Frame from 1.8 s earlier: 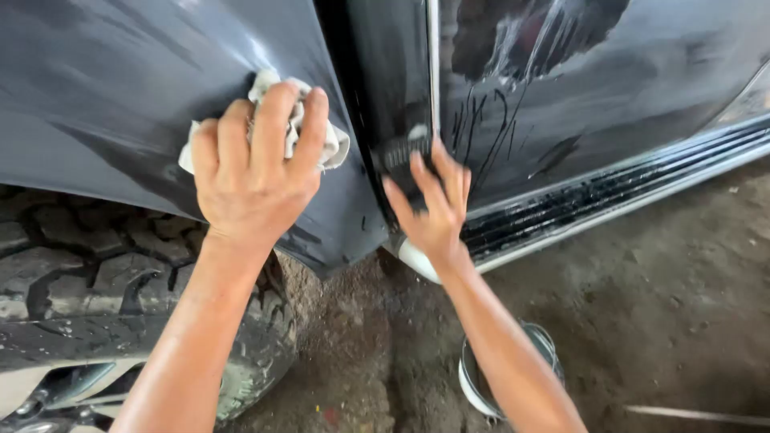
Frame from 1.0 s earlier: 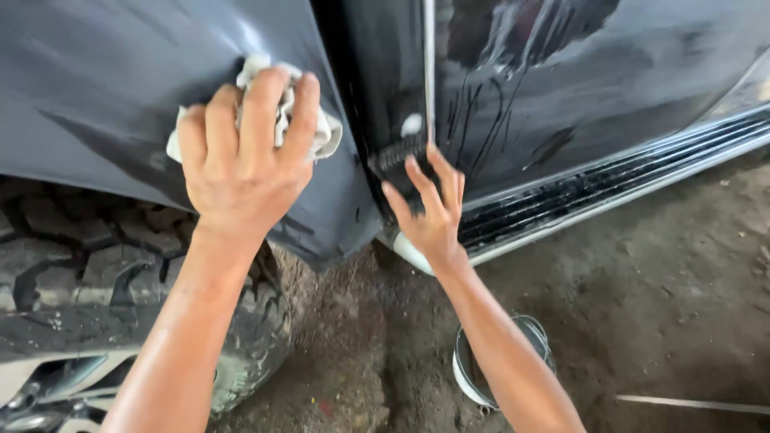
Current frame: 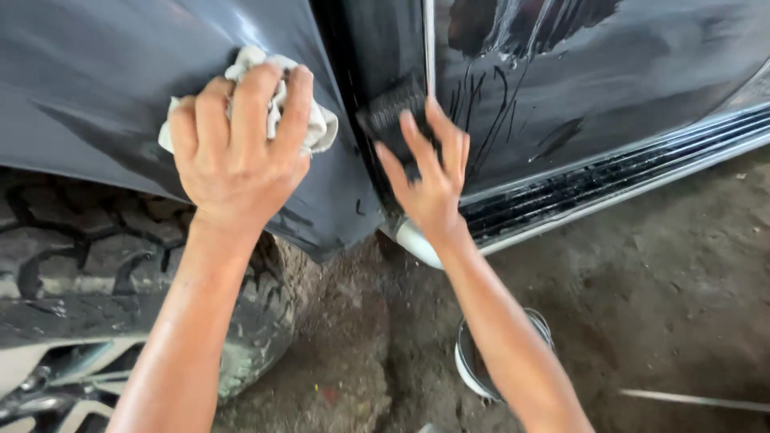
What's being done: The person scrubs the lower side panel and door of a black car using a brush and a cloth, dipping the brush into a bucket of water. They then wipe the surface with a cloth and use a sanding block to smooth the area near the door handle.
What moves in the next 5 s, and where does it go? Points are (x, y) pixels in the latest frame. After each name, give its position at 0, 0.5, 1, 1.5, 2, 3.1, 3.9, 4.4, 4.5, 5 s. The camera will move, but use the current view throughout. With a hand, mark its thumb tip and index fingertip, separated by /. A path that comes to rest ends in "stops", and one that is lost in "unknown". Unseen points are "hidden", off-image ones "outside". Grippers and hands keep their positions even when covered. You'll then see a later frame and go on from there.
white crumpled cloth: (255, 108) (259, 125) (257, 118) (253, 117) (247, 110) (260, 122) stops
black textured sanding block: (397, 120) (402, 135) (402, 156) (402, 163) (418, 161) (430, 173) (406, 161) (412, 167) (409, 137) (411, 164)
left hand: (267, 109)/(292, 76) (272, 115)/(294, 91) (264, 115)/(292, 84) (264, 116)/(287, 84) (258, 105)/(286, 74) (264, 123)/(291, 94) (260, 119)/(283, 97) (259, 116)/(287, 93) (268, 117)/(288, 99) (266, 119)/(293, 92)
right hand: (384, 147)/(407, 117) (385, 156)/(411, 129) (388, 168)/(410, 146) (387, 181)/(409, 158) (400, 171)/(419, 144) (411, 191)/(439, 156) (391, 165)/(419, 138) (394, 175)/(420, 148) (391, 158)/(420, 128) (394, 165)/(421, 135)

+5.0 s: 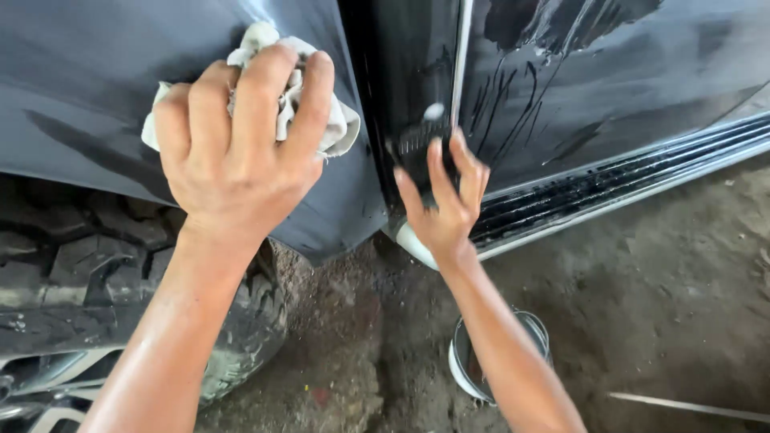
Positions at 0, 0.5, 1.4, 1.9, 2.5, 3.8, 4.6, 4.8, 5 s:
white crumpled cloth: (260, 99) (260, 101) (266, 109) (257, 97) (260, 101) (400, 47) (383, 205) (380, 221) (375, 221)
black textured sanding block: (423, 154) (420, 159) (424, 156) (424, 154) (422, 154) (482, 338) (497, 336) stops
left hand: (269, 93)/(303, 61) (264, 98)/(304, 61) (266, 105)/(301, 82) (268, 93)/(297, 67) (263, 96)/(301, 59) (421, 65)/(410, 14) (391, 187)/(388, 121) (388, 204)/(387, 145) (388, 206)/(389, 145)
right hand: (404, 155)/(439, 123) (400, 172)/(431, 144) (405, 159)/(436, 129) (404, 166)/(435, 138) (400, 161)/(436, 130) (477, 359)/(481, 325) (491, 352)/(494, 321) stops

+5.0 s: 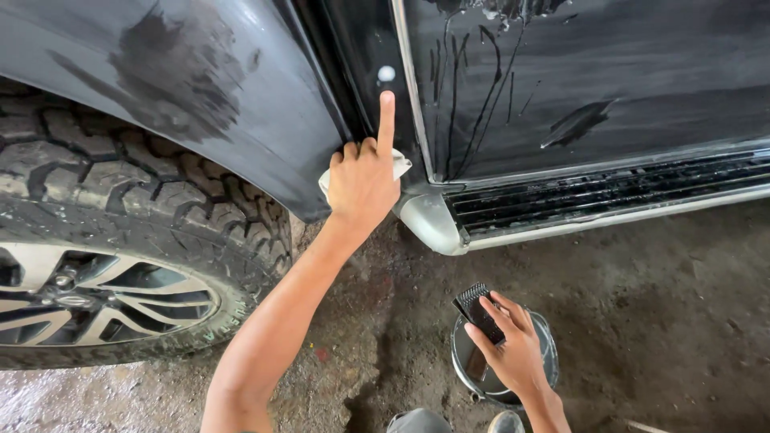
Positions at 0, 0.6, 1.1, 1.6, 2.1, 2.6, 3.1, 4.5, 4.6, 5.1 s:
white crumpled cloth: (366, 171) outside outside outside outside outside (289, 0) outside outside (298, 2)
black textured sanding block: (482, 314) (413, 133) (410, 127) (465, 345) (450, 225) (408, 66) (406, 78) (408, 53) (404, 81) (410, 61)
left hand: (385, 162)/(381, 95) outside outside outside outside outside outside outside outside outside
right hand: (472, 327)/(482, 300) (402, 148)/(426, 110) (397, 143)/(422, 109) (461, 364)/(473, 351) (438, 236)/(457, 208) (388, 94)/(415, 65) (382, 106)/(406, 73) (391, 96)/(410, 61) (389, 96)/(410, 61) (397, 93)/(415, 59)

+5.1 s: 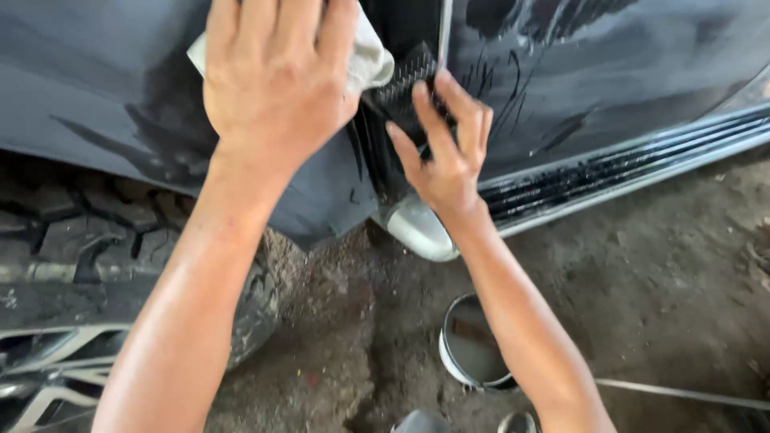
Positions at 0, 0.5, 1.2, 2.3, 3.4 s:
white crumpled cloth: (308, 51) (316, 139) (348, 160) (332, 195) (375, 211)
black textured sanding block: (411, 96) (471, 325) (495, 329) (488, 332) (483, 331)
left hand: (320, 47)/(326, 21) (344, 107)/(370, 37) (350, 134)/(357, 64) (339, 189)/(352, 118) (394, 220)/(377, 173)
right hand: (398, 129)/(419, 96) (466, 339)/(467, 310) (491, 344)/(493, 315) (484, 349)/(485, 319) (477, 347)/(480, 320)

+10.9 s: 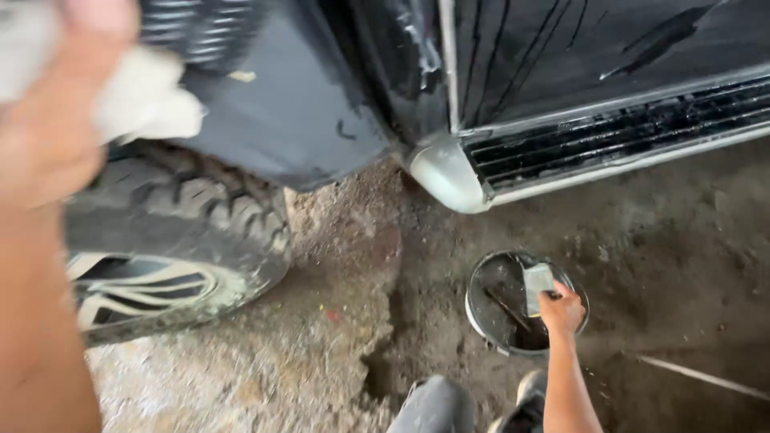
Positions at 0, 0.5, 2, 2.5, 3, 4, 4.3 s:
white crumpled cloth: (114, 90) (228, 30) (208, 26) (218, 49) (201, 44) (180, 22) (201, 33)
black textured sanding block: (199, 26) outside outside outside outside outside outside
grey and yellow sandpaper sheet: (539, 289) (526, 306) (425, 39) (407, 77) (417, 53) (410, 32) (411, 152)
left hand: outside/(132, 22) outside outside outside outside outside outside
right hand: (537, 293)/(552, 283) (526, 314)/(533, 309) (420, 107)/(439, 25) (409, 104)/(427, 26) (410, 107)/(432, 44) (412, 84)/(424, 7) (405, 160)/(409, 135)

